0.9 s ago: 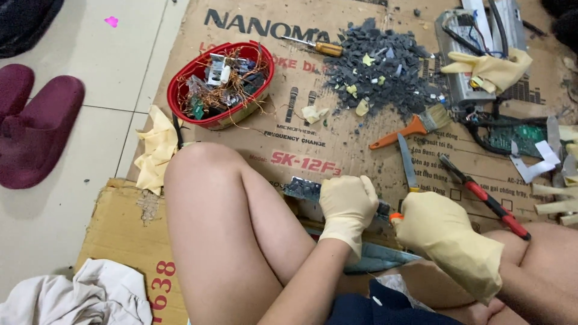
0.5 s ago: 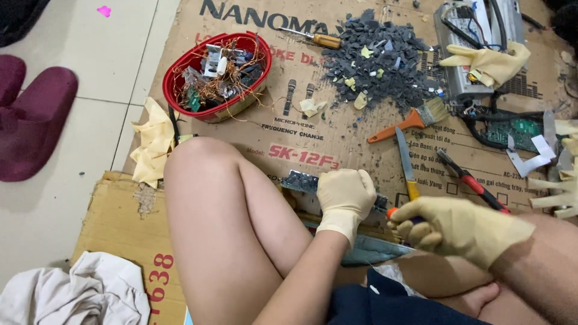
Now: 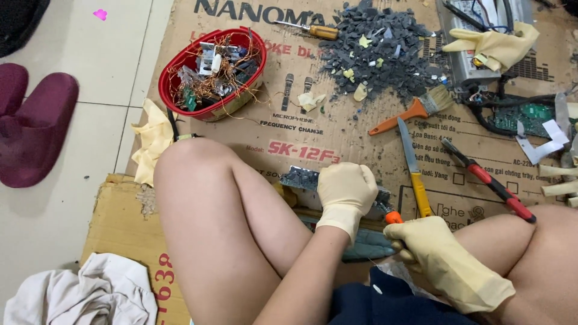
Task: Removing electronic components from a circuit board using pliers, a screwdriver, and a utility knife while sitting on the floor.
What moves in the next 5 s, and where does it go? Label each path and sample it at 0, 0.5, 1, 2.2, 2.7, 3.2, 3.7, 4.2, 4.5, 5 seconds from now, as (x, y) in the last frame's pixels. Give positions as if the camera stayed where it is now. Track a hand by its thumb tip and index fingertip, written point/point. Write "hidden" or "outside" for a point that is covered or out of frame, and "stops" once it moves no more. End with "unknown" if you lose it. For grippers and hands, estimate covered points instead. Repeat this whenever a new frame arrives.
long green circuit board: (334, 188) (338, 179) (337, 180) (347, 194) (341, 199) (336, 197) (341, 195) (344, 197) (344, 197) (350, 199)
orange and blue screwdriver: (395, 219) (369, 234) (391, 238) (420, 231) (411, 223) (396, 229) (389, 225) (391, 234) (389, 234) (401, 228)
left hand: (362, 170)/(352, 183) (361, 135)/(356, 153) (363, 131)/(351, 153) (355, 200)/(363, 193) (356, 204)/(359, 192) (349, 208)/(355, 186) (356, 209)/(362, 193) (357, 208)/(363, 198) (356, 207)/(363, 194) (362, 209)/(366, 196)
right hand: (390, 232)/(394, 242) (363, 244)/(365, 253) (388, 246)/(389, 252) (422, 232)/(410, 251) (415, 218)/(424, 237) (391, 224)/(395, 241) (382, 225)/(387, 238) (385, 237)/(390, 250) (383, 239)/(389, 248) (396, 227)/(396, 251)

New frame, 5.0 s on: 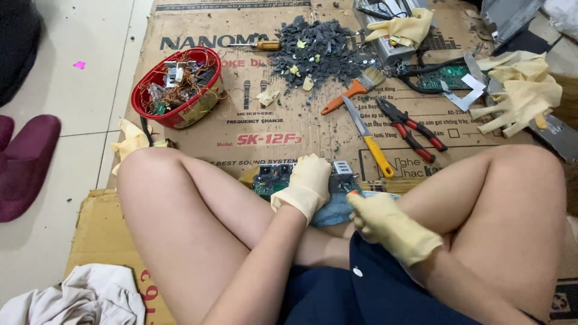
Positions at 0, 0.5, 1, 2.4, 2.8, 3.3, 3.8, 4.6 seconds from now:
long green circuit board: (304, 181) (303, 178) (301, 173) (318, 149) (291, 146) (294, 145) (293, 145) (286, 144)
orange and blue screwdriver: (354, 196) (352, 197) (362, 191) (358, 175) (338, 186) (357, 180) (341, 170) (335, 167)
left hand: (317, 187)/(319, 176) (314, 185)/(320, 177) (311, 183)/(313, 175) (264, 95)/(289, 100) (306, 132)/(281, 148) (309, 133)/(287, 146) (305, 136)/(282, 147) (299, 138)/(285, 149)
right hand: (350, 196)/(356, 219) (348, 196)/(357, 215) (361, 186)/(376, 207) (358, 179)/(362, 182) (337, 194)/(341, 191) (354, 187)/(357, 181) (339, 173)/(354, 176) (338, 175)/(348, 180)

